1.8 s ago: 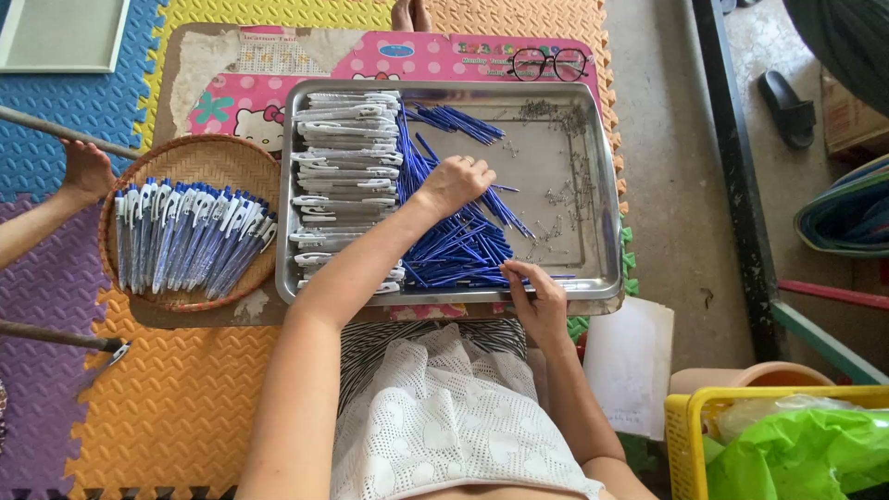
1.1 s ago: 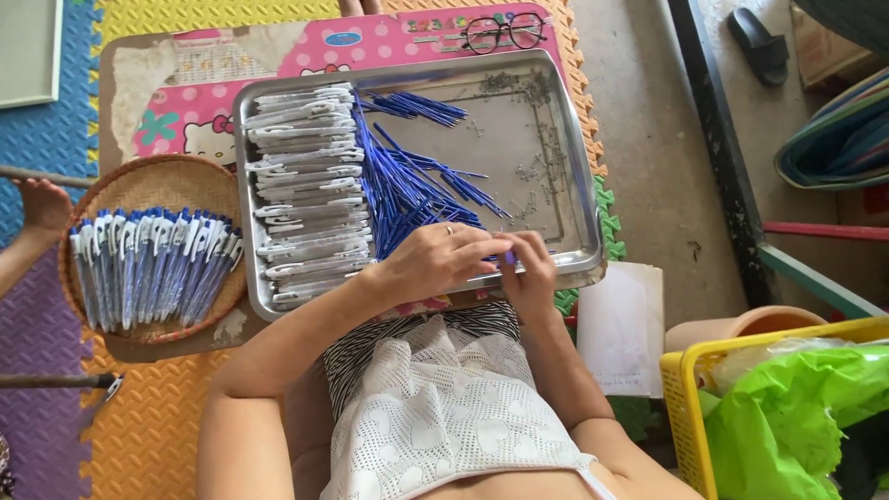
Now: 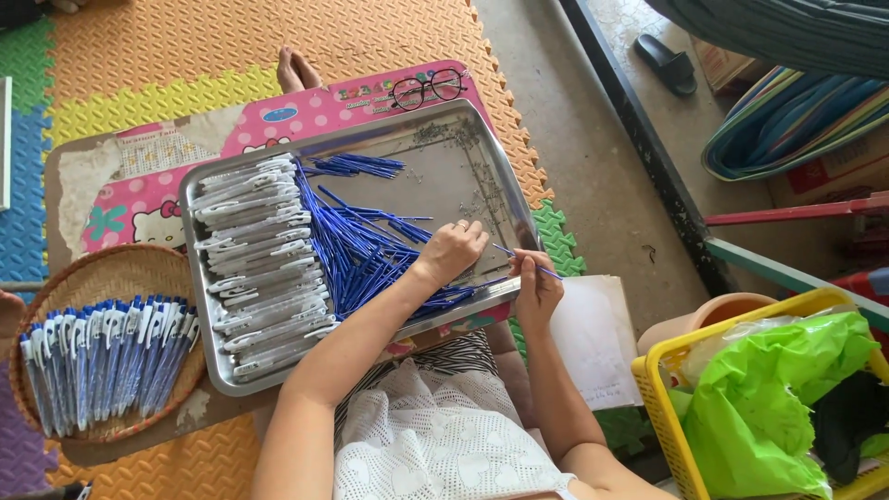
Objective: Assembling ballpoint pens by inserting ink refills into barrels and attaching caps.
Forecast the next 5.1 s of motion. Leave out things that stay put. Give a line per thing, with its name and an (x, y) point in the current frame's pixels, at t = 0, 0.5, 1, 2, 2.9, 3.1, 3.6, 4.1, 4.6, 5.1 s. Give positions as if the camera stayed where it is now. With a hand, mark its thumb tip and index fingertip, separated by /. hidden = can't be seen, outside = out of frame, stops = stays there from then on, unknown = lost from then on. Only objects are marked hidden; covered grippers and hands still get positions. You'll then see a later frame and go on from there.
blue ink refill: (528, 264) (526, 261) (526, 260) (500, 290) (471, 302) (461, 300) (501, 263) (503, 261) (451, 290) (412, 316)
clear pen barrel with white clip: hidden hidden hidden hidden hidden hidden hidden hidden (328, 293) (358, 343)
left hand: (478, 240)/(477, 242) (477, 247)/(478, 247) (477, 244)/(478, 233) (438, 299)/(428, 279) (448, 310)/(443, 300) (458, 316)/(453, 294) (279, 264)/(290, 246) (278, 267)/(273, 252) (331, 295)/(330, 293) (362, 349)/(368, 339)
right hand: (530, 258)/(515, 253) (528, 258)/(513, 252) (527, 256)/(512, 252) (521, 292)/(503, 290) (482, 297)/(463, 296) (486, 292)/(467, 293) (514, 263)/(500, 253) (517, 262)/(501, 253) (445, 292)/(431, 291) (406, 319)/(392, 321)

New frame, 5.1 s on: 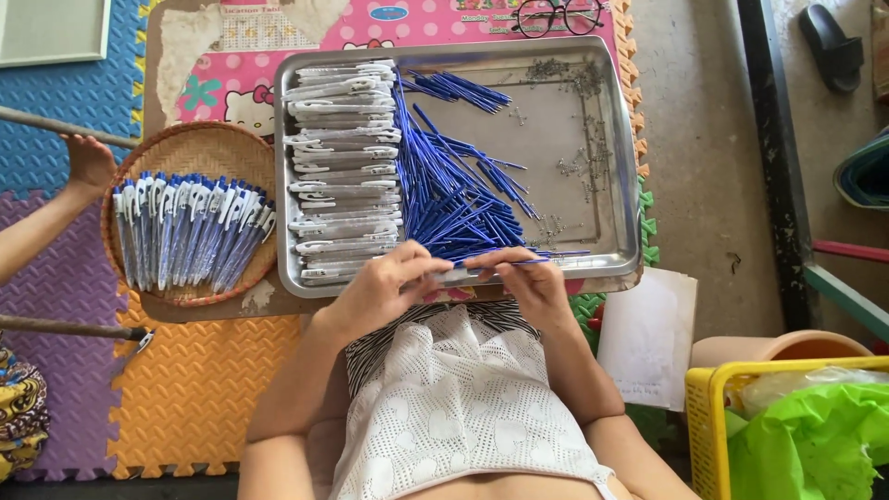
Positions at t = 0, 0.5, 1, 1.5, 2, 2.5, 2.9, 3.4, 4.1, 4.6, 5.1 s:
clear pen barrel with white clip: (438, 275) (448, 290) (436, 281) (441, 278) (438, 284) (451, 294) (459, 300) (469, 312) (458, 307) (457, 313) (465, 310)
blue pen push cap: hidden hidden hidden hidden (525, 214) (528, 239) (501, 252) (496, 274) (480, 247) (475, 256) (488, 257)
left hand: (440, 282)/(448, 274) (451, 308)/(455, 283) (440, 293)/(447, 271) (446, 293)/(452, 268) (443, 295)/(450, 271) (454, 304)/(463, 275) (458, 312)/(469, 283) (467, 326)/(482, 296) (462, 312)/(485, 288) (460, 316)/(481, 290) (470, 316)/(489, 283)
right hand: (497, 265)/(479, 262) (453, 274)/(453, 243) (504, 209)/(496, 195) (488, 174)/(482, 162) (533, 214)/(534, 193) (533, 243)/(543, 218) (507, 252)/(516, 228) (494, 285)/(493, 261) (493, 260)/(482, 238) (496, 264)/(481, 248) (489, 273)/(481, 250)

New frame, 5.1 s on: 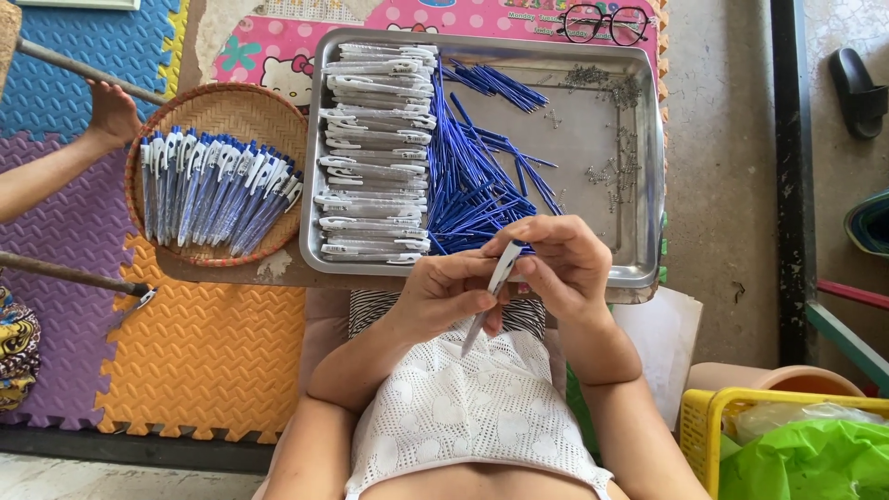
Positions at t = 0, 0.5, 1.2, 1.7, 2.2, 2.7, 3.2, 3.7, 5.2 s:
clear pen barrel with white clip: (490, 294) (499, 249) (512, 282) (516, 276) (518, 276) (513, 288) (513, 299) (503, 282) (149, 171)
blue pen push cap: (520, 244) hidden hidden hidden (551, 261) (547, 262) (542, 263) (538, 264) hidden
left hand: (493, 301)/(516, 272) (486, 285)/(500, 269) (478, 281)/(489, 271) (490, 294)/(501, 278) (490, 296)/(499, 289) (487, 305)/(500, 274) (486, 315)/(501, 290) (481, 305)/(496, 272) (189, 176)/(164, 168)
right hand: (521, 260)/(516, 237) (486, 261)/(509, 192) (553, 282)/(507, 298) (506, 293)/(521, 259) (504, 279)/(522, 268) (548, 272)/(513, 283) (542, 283)/(511, 305) (494, 292)/(496, 264) (554, 245)/(549, 232)

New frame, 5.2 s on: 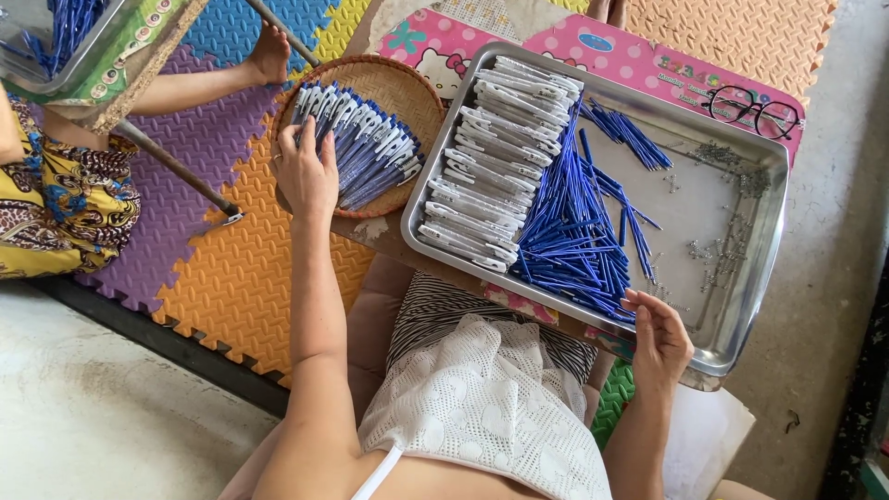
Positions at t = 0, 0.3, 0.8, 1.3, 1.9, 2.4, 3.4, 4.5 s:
blue ink refill: hidden hidden hidden hidden hidden (675, 307) (702, 317) (703, 319)
left hand: (330, 133)/(313, 120) (358, 132)/(346, 111) (545, 195)/(552, 200) (598, 185)/(602, 189) (615, 206)/(616, 212) (633, 318)/(640, 314) (633, 235)/(633, 230) (660, 255)/(667, 237)
right hand: (641, 308)/(640, 293) (639, 307)/(638, 292) (637, 306)/(636, 292) (641, 307)/(638, 293) (640, 307)/(637, 291) (652, 309)/(655, 300) (717, 331)/(710, 320) (718, 332)/(713, 320)

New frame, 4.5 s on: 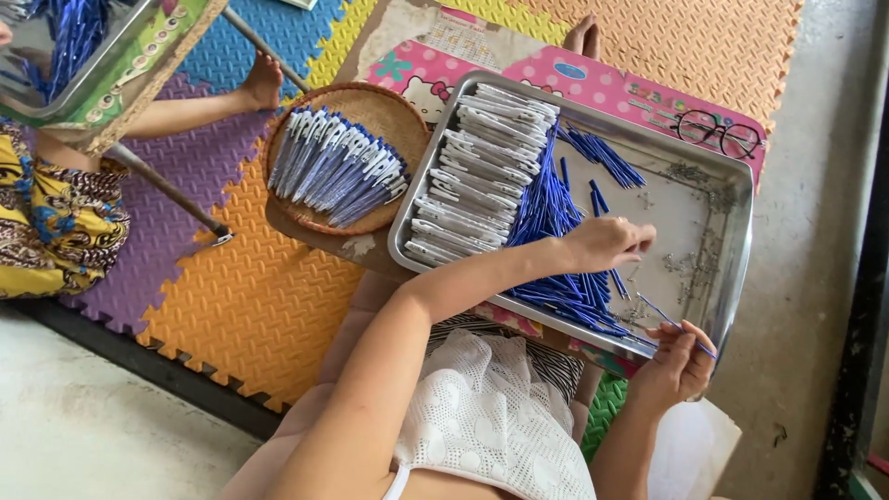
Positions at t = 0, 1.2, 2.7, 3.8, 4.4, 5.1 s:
blue ink refill: (676, 325) (583, 318) (592, 317) (603, 309) (597, 308) hidden
clear pen barrel with white clip: hidden hidden hidden (543, 268) (543, 289) (543, 310)
left hand: (635, 266)/(641, 248) (540, 307)/(553, 293) (524, 196)/(539, 190) (560, 297)/(612, 263) (579, 340)/(614, 262) (530, 318)/(544, 320)
right hand: (691, 337)/(686, 325) (587, 326)/(574, 315) (609, 323)/(599, 312) (607, 314)/(597, 304) (605, 309)/(591, 301) (569, 312)/(610, 277)

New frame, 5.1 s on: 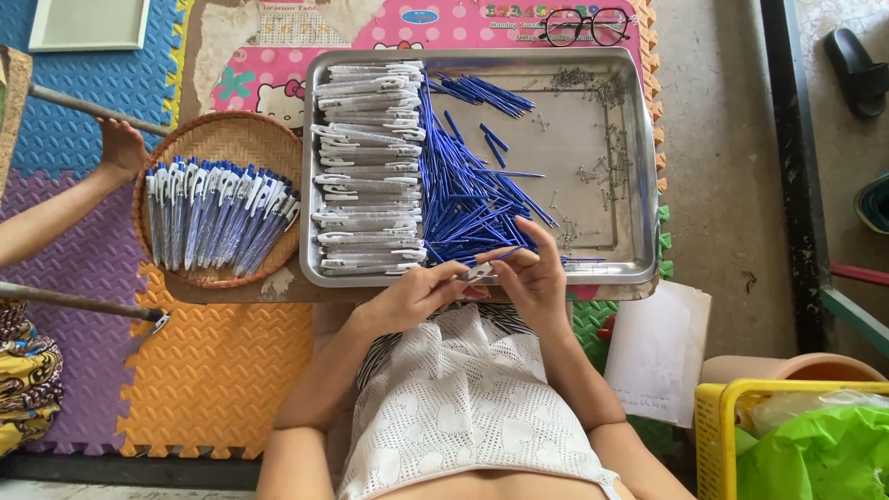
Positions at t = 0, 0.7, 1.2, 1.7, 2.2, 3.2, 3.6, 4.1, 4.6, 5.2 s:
blue ink refill: hidden hidden hidden hidden hidden hidden hidden (500, 234) (519, 230) (553, 213)
clear pen barrel with white clip: (469, 275) (438, 260) (428, 246) (413, 233) (417, 243) (454, 221) (457, 228) (448, 225) (449, 230) (427, 208)
blue pen push cap: hidden hidden hidden (502, 198) (519, 220) (522, 243) (530, 239) (535, 241) (541, 244) (599, 235)
left hand: (462, 288)/(477, 283) (435, 254)/(461, 253) (422, 242)/(451, 236) (404, 226)/(457, 194) (406, 238)/(472, 206) (437, 222)/(448, 207) (446, 229)/(453, 216) (442, 224)/(446, 218) (439, 232)/(446, 219) (400, 207)/(408, 196)
right hand: (494, 267)/(519, 217) (521, 237)/(510, 219) (484, 202)/(471, 190) (498, 219)/(494, 184) (512, 237)/(507, 217) (527, 223)/(510, 210) (512, 232)/(496, 221) (515, 230)/(500, 229) (537, 230)/(519, 222) (604, 217)/(586, 210)

